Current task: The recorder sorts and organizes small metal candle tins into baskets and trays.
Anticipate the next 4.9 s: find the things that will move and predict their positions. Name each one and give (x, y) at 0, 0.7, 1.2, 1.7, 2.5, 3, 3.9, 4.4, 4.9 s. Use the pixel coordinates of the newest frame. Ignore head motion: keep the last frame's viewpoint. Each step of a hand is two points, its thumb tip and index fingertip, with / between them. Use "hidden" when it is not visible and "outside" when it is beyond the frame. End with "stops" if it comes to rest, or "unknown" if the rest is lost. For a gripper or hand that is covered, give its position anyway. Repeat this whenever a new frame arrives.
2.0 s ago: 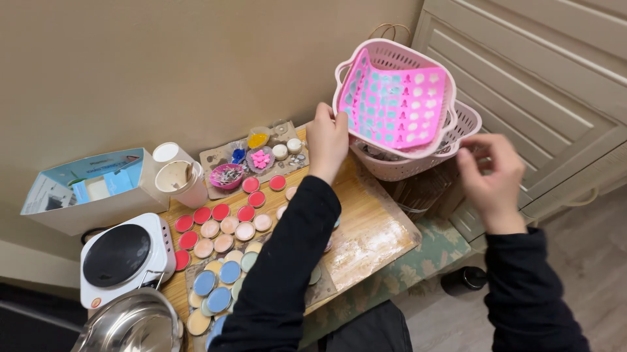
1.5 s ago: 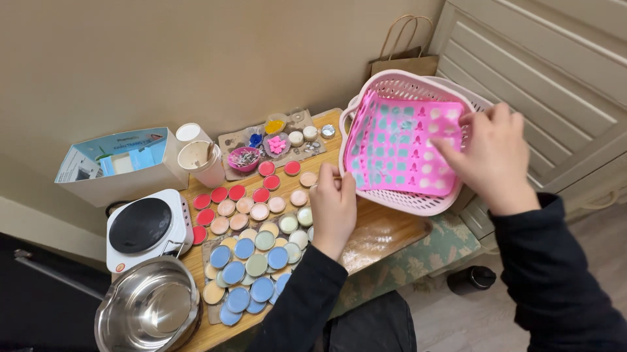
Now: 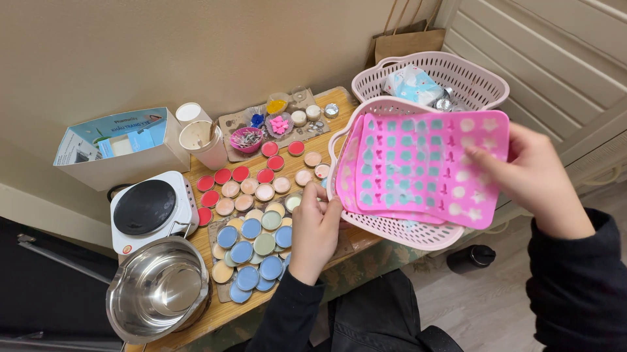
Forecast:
small pink perforated basket: (407, 174) (402, 213) (404, 207) (399, 212) (379, 194) (361, 190) (356, 180) (381, 186) (385, 184)
pink silicone mold: (431, 166) (422, 221) (419, 214) (415, 214) (387, 183) (365, 182) (362, 168) (389, 175) (390, 172)
blue and white tissue pack: (413, 85) (413, 85) (413, 85) (413, 85) (399, 71) (322, 81) (330, 88) stops
left hand: (336, 197)/(330, 203) (337, 216)/(329, 217) (343, 216)/(335, 217) (340, 223)/(332, 224) (337, 235)/(329, 236) (325, 236)/(317, 238) (317, 223)/(311, 224) (334, 223)/(325, 225) (337, 225)/(330, 227)
right hand: (476, 147)/(473, 132) (395, 190)/(391, 150) (384, 193)/(390, 163) (407, 126)/(413, 120) (414, 81)/(418, 78) (344, 84)/(346, 80) (362, 124)/(359, 124) (368, 183)/(362, 154) (360, 185)/(358, 149)

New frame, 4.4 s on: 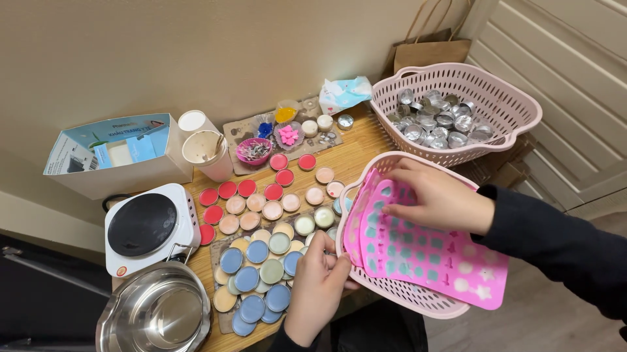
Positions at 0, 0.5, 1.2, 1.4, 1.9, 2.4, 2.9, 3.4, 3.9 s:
small pink perforated basket: (411, 235) (416, 232) (498, 325) (462, 343) (326, 347) (291, 338) outside stops
pink silicone mold: (433, 242) (432, 235) (524, 346) (478, 349) (335, 342) (297, 337) outside stops
large pink perforated basket: (454, 112) (454, 112) (454, 112) (454, 112) (454, 112) (454, 112) (454, 112) (460, 120) (484, 147)
left hand: (348, 255)/(338, 257) (352, 259)/(344, 260) (423, 316)/(411, 313) (392, 345)/(382, 338) outside outside outside (349, 316)/(353, 289) (358, 304)/(362, 285)
right hand: (387, 214)/(381, 178) (379, 216)/(376, 174) (502, 275)/(498, 240) (514, 292)/(521, 279) (364, 324)/(373, 294) (335, 313)/(334, 300) (386, 315)/(384, 318) (445, 175)/(457, 159) (464, 224)/(480, 222)

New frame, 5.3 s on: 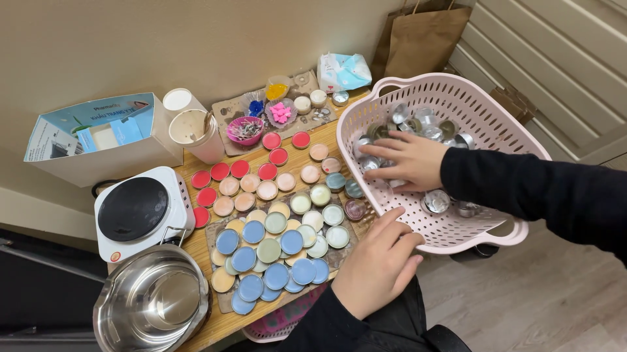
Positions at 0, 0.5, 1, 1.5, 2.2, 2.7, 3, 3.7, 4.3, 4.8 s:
olive green candle tin: hidden hidden hidden (386, 139) (388, 139) (397, 143) (397, 145) (405, 207) (409, 213) (409, 213)
olive green candle tin: hidden hidden hidden hidden hidden hidden hidden (394, 160) (394, 160) (390, 189)
left hand: (417, 262)/(419, 242) (411, 251)/(412, 238) (411, 249)/(411, 237) (409, 253)/(411, 237) (409, 252)/(411, 237) (409, 252)/(411, 235) (410, 251)/(411, 235) (410, 249)/(413, 232) stops
right hand: (399, 191)/(362, 173) (398, 177)/(372, 160) (393, 181)/(382, 172) (394, 152)/(375, 133) (393, 144)/(377, 136) (402, 148)/(387, 147) (410, 153)/(388, 145) (419, 221)/(381, 197) (397, 210)/(391, 192) (390, 195)/(380, 172)

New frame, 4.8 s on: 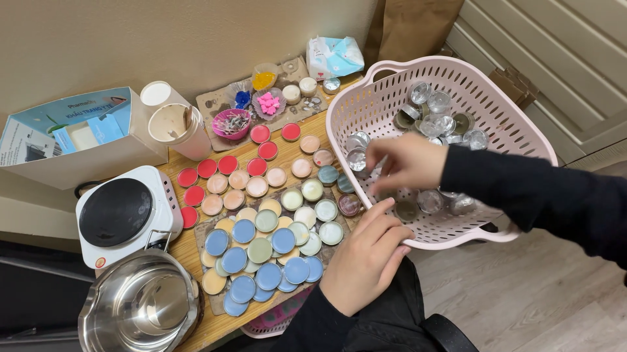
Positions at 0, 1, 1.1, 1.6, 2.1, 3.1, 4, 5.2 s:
small pink perforated basket: (273, 320) (273, 320) (273, 320) (273, 320) (283, 309) (392, 349) (381, 318) (377, 320)
pink silicone mold: (277, 313) (277, 313) (277, 313) (277, 313) (290, 301) (413, 350) (396, 315) (393, 319)
bunch of silver candle tins: hidden (364, 163) (364, 163) (363, 159) (428, 156) outside (383, 320) (375, 331)
silver candle tin: hidden hidden hidden hidden hidden (449, 189) (413, 160) (357, 302)
left hand: (405, 251)/(409, 235) (407, 254)/(409, 238) (407, 254)/(410, 239) (365, 336)/(362, 324) (246, 327)/(237, 321) outside/(322, 326) outside/(301, 310) outside/(295, 309)
right hand: (383, 194)/(373, 170) (407, 136)/(409, 113) (396, 140)/(393, 117) (366, 179)/(357, 154) (419, 183)/(418, 143) outside/(409, 330) (424, 177)/(408, 153) (402, 184)/(381, 167)

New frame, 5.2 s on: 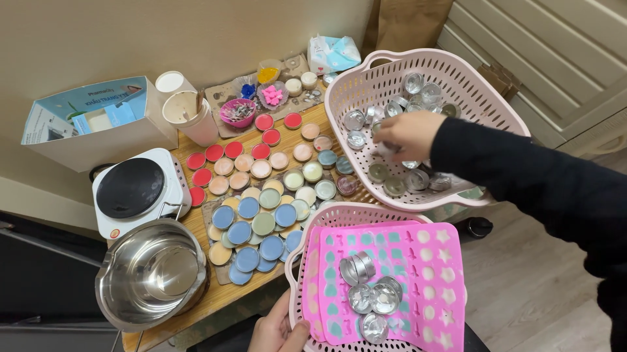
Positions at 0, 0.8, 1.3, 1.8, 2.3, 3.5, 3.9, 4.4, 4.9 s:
silver candle tin: (354, 120) (354, 120) (351, 129) (356, 206) (382, 271) hidden hidden hidden hidden
right hand: (396, 161)/(377, 146) (363, 152)/(348, 111) (353, 143)/(344, 124) (367, 229)/(344, 194) (357, 146)/(351, 117) (382, 184)/(361, 163) (382, 126)/(374, 115) (398, 190)/(375, 156) (419, 182)/(405, 160)

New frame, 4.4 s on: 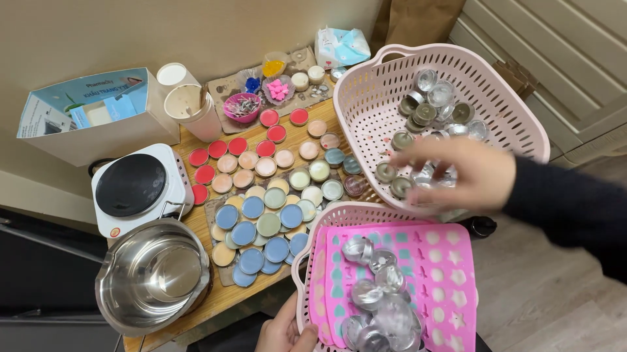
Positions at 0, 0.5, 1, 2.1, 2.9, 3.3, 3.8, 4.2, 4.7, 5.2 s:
small pink perforated basket: (383, 283) (388, 285) (391, 290) (375, 296) (380, 283) (373, 281) stops
bunch of silver candle tins: hidden (424, 172) (438, 156) (379, 286) (374, 249) (366, 247) (364, 248) hidden hidden hidden
silver candle tin: hidden hidden hidden (457, 163) (434, 148) (434, 142) (442, 135) (377, 257) stops
silver candle tin: hidden hidden hidden hidden hidden hidden hidden (459, 170) (433, 147) (408, 145)
left hand: (309, 325)/(306, 283) (312, 320)/(309, 279) (317, 322)/(318, 279) (303, 331)/(301, 278) (298, 316)/(297, 268) (292, 315)/(292, 269) stops
right hand: (412, 202)/(388, 163) (430, 187)/(415, 164) (446, 172)/(436, 146) (400, 299)/(375, 272) (426, 165)/(433, 131) (432, 149)/(436, 130) (459, 138)/(436, 133) (429, 299)/(392, 243) (440, 164)/(426, 135) (437, 145)/(428, 131)

